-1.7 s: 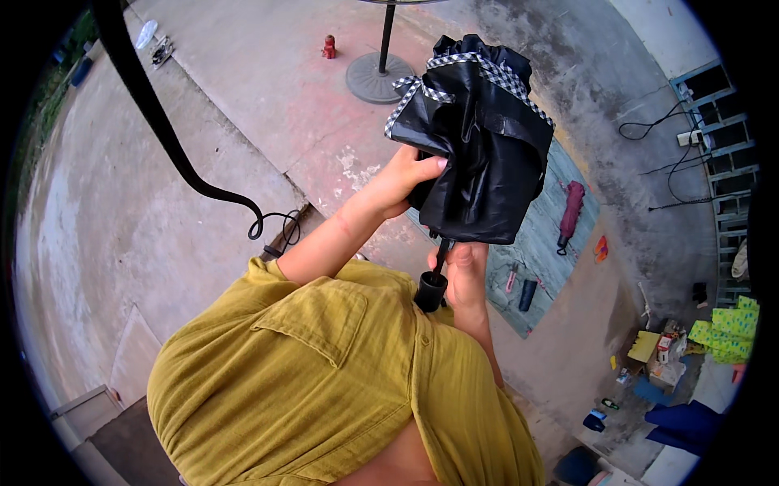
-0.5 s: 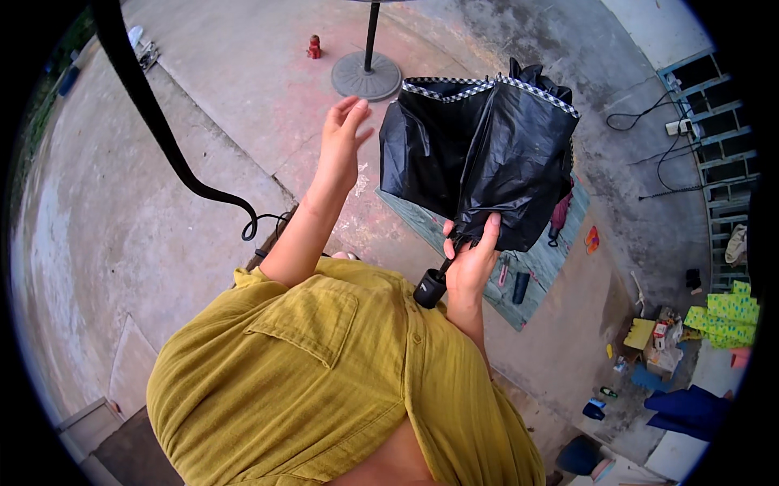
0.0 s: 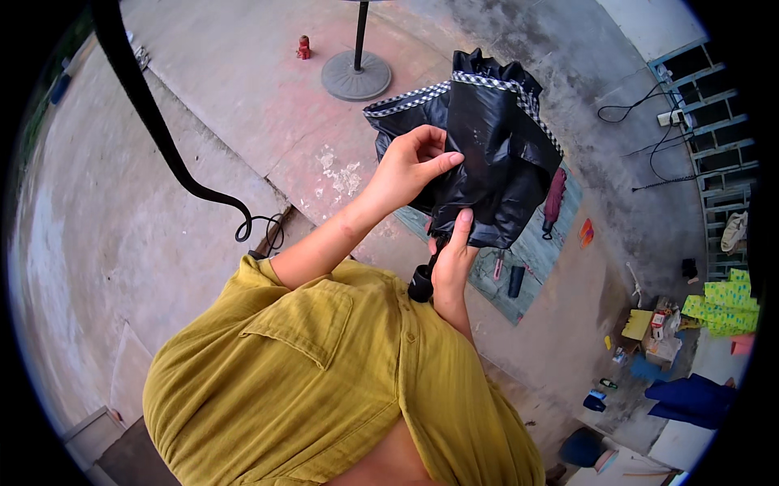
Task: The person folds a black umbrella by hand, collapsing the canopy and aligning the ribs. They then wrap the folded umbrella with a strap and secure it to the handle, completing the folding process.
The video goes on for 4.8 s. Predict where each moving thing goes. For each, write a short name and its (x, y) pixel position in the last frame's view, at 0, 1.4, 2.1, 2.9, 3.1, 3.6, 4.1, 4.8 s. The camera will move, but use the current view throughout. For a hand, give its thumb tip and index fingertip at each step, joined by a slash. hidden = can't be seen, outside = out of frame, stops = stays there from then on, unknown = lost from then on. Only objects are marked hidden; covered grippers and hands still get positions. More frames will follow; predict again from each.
black folding umbrella with checkered trim: (481, 156) (429, 145) (427, 137) (445, 151) (454, 155) (444, 156) (447, 160) (450, 153)
left hand: (456, 158)/(453, 143) (403, 121)/(414, 118) (378, 121)/(402, 115) (427, 176)/(433, 137) (431, 183)/(439, 142) (433, 161)/(437, 136) (439, 169)/(436, 141) (449, 171)/(416, 110)
right hand: (468, 209)/(456, 201) (414, 223)/(456, 187) (441, 214)/(415, 194) (421, 211)/(439, 186) (427, 207)/(446, 186) (402, 224)/(403, 206) (394, 228)/(404, 231) (390, 215)/(395, 216)

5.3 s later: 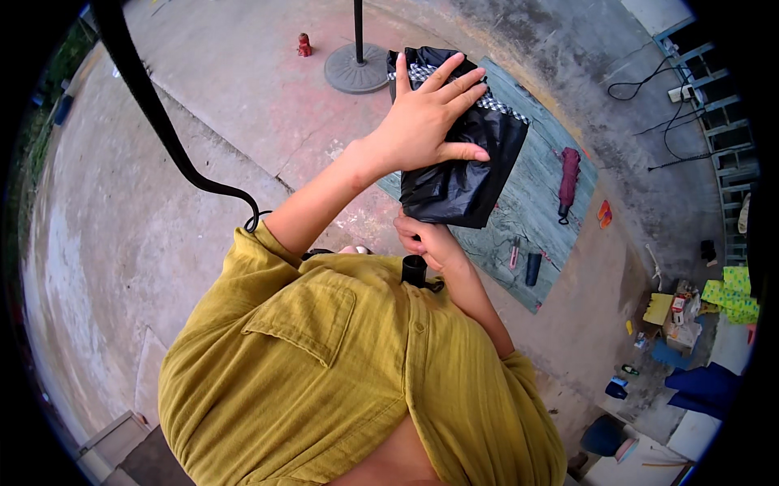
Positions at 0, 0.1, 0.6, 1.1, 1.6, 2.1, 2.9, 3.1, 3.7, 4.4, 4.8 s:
black folding umbrella with checkered trim: (455, 152) (460, 151) (469, 152) (499, 161) (500, 165) (512, 161) (532, 174) (531, 178) (523, 179) (489, 146) (456, 135)
left hand: (483, 148)/(482, 87) (465, 101)/(482, 93) (410, 59)/(429, 40) (439, 130)/(448, 105) (457, 107)/(454, 107) (480, 197)/(512, 178) (485, 216)/(494, 212) (478, 223)/(487, 221) (494, 190)/(499, 177) (497, 161)/(457, 101) (427, 115)/(433, 108)
right hand: (398, 219)/(412, 224) (406, 216)/(415, 219) (417, 213)/(423, 218) (417, 210)/(424, 213) (424, 202)/(431, 210) (442, 196)/(429, 179) (461, 190)/(438, 169) (463, 192)/(439, 172) (447, 194)/(435, 194) (420, 198)/(423, 196) (489, 204)/(482, 172)

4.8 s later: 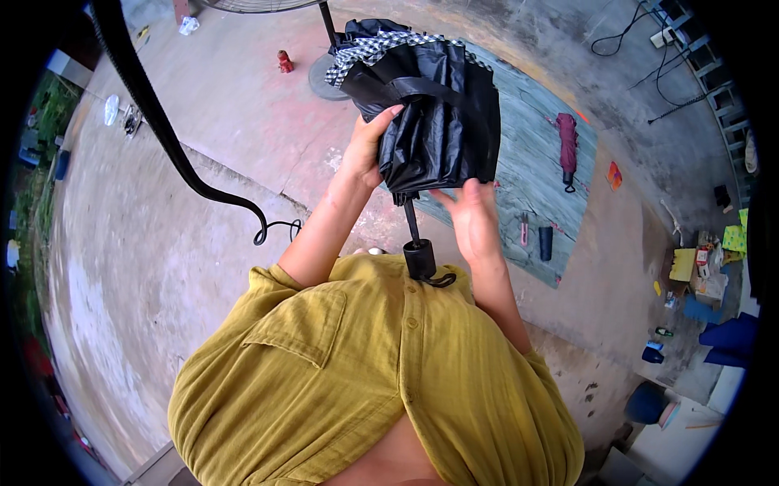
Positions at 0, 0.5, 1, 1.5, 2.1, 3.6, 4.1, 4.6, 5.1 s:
black folding umbrella with checkered trim: (428, 119) (397, 120) (420, 128) (411, 127) (410, 134) (373, 119) (371, 126) (360, 124) (382, 126)
left hand: (394, 106)/(402, 98) (355, 110)/(383, 106) (397, 113)/(399, 99) (412, 125)/(393, 104) (398, 124)/(400, 110) (399, 119)/(395, 111) (372, 123)/(399, 104) (376, 108)/(380, 100) (382, 109)/(403, 105)
right hand: (471, 180)/(462, 151) (427, 196)/(393, 200) (393, 210)/(398, 214) (391, 202)/(400, 213) (396, 214)/(410, 235) (380, 204)/(389, 207) (388, 234)/(381, 228) (393, 203)/(414, 181) (387, 223)/(391, 214)

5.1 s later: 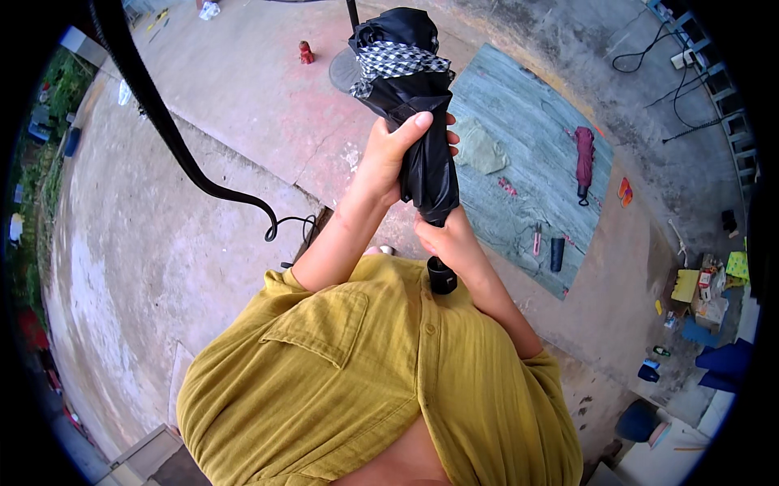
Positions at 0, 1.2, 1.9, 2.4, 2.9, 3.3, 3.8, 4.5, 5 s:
black folding umbrella with checkered trim: (417, 128) (418, 126) (445, 120) (448, 143) (441, 121) (421, 114) (430, 116) (418, 129) (401, 124)
left hand: (423, 112)/(440, 109) (425, 111)/(437, 112) (452, 134)/(430, 93) (460, 169)/(459, 124) (437, 102)/(464, 124) (411, 90)/(438, 112) (429, 104)/(454, 108) (422, 150)/(450, 135) (424, 137)/(430, 106)
right hand: (413, 224)/(418, 216) (475, 181)/(498, 151) (447, 148)/(456, 151) (481, 186)/(482, 191) (476, 142)/(474, 144) (496, 142)/(495, 133) (409, 204)/(415, 201) (436, 227)/(420, 223) (422, 215)/(446, 174)

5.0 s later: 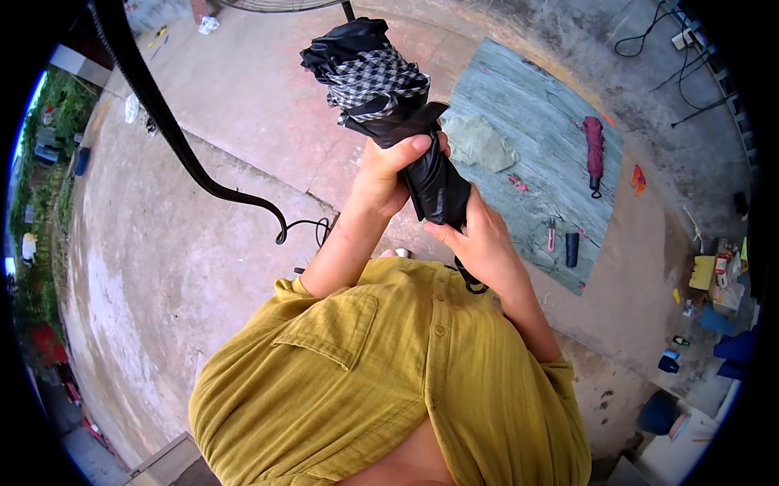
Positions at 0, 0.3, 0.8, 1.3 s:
black folding umbrella with checkered trim: (402, 131) (413, 138) (363, 141) (415, 148)
left hand: (424, 145)/(429, 111) (448, 160)/(445, 128) (396, 170)/(389, 120) (454, 177)/(444, 130)
right hand: (430, 222)/(451, 178) (444, 157)/(457, 150) (431, 194)/(471, 125) (444, 163)/(451, 159)

